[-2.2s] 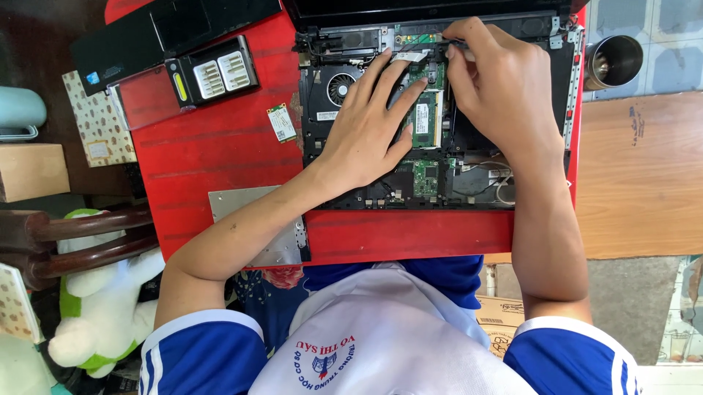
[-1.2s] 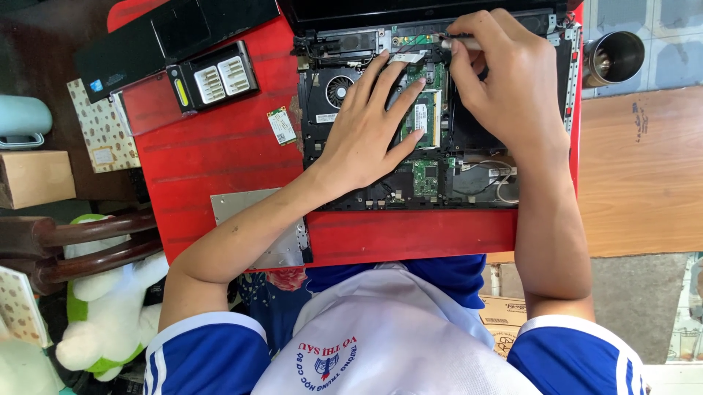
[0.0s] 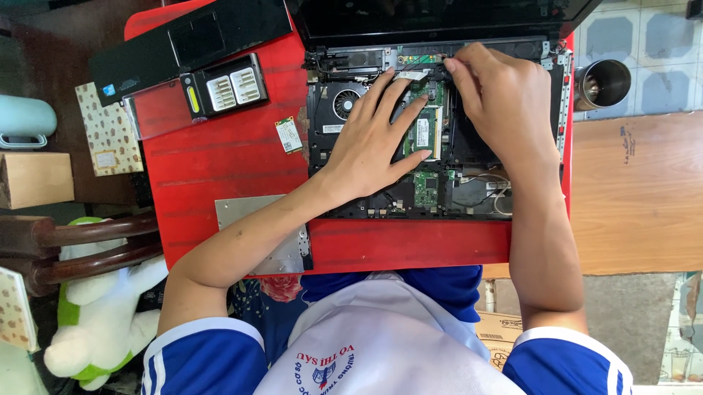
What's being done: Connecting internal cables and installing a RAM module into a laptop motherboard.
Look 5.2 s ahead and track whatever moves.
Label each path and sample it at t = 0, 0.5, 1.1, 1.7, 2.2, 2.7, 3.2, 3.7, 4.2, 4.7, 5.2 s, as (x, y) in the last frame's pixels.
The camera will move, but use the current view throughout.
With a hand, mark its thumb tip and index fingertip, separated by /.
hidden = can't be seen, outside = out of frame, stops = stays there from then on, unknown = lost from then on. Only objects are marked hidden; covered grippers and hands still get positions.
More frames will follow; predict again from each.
right hand: (451, 59)/(463, 71) (452, 54)/(452, 52) (461, 57)/(456, 40) (470, 56)/(468, 41) (469, 55)/(467, 54) (468, 53)/(462, 47) (473, 63)/(468, 55) (465, 69)/(464, 56) (457, 69)/(453, 59) (450, 63)/(459, 51) (449, 64)/(467, 72)

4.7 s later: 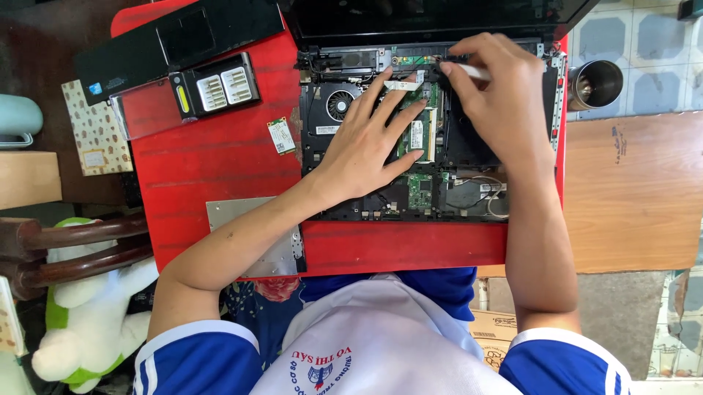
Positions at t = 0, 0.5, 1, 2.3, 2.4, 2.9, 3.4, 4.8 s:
white precision screwdriver: (470, 71) (477, 75) (458, 86) (451, 89) (451, 88) (455, 90) (456, 91) (466, 68)
black cable with connector: (437, 72) (437, 72) (434, 81) (435, 79) (436, 78) (439, 76) (440, 81) (454, 56)
right hand: (443, 64)/(453, 53) (443, 65)/(461, 74) (430, 79)/(442, 77) (438, 93)/(428, 74) (437, 91)/(428, 68) (434, 86)/(430, 62) (434, 82)/(435, 77) (451, 58)/(453, 53)

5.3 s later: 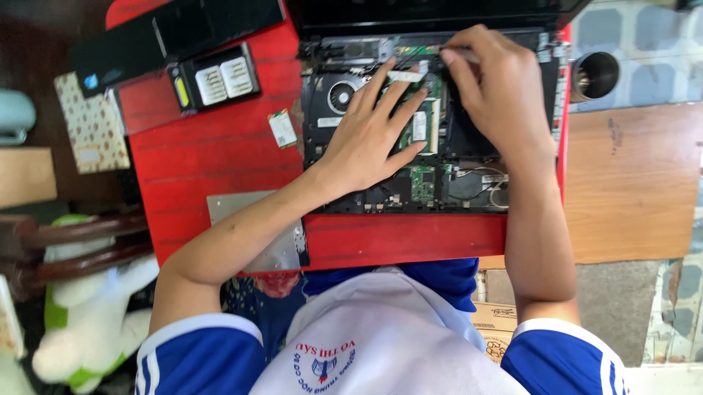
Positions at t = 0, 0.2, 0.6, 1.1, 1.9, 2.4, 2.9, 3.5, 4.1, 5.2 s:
white precision screwdriver: (466, 55) (467, 52) (470, 46) (446, 15) hidden hidden hidden hidden hidden hidden
right hand: (448, 51)/(451, 47) (448, 47)/(446, 45) (450, 35)/(446, 38) (448, 21)/(431, 22) (406, 18)/(406, 16) (401, 21)/(401, 27) (404, 19)/(399, 30) (403, 29)/(387, 16) (381, 14)/(376, 10) (388, 21)/(375, 16)

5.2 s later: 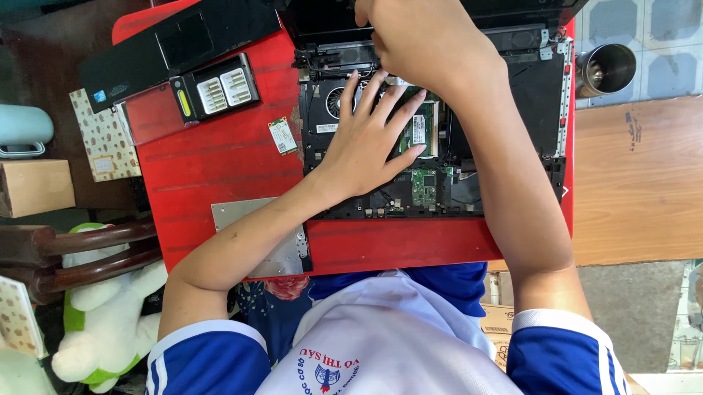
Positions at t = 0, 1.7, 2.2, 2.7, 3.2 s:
right hand: (385, 27)/(372, 22) (374, 24)/(366, 25) (390, 40)/(358, 17) (380, 28)/(368, 22) (370, 34)/(373, 33)

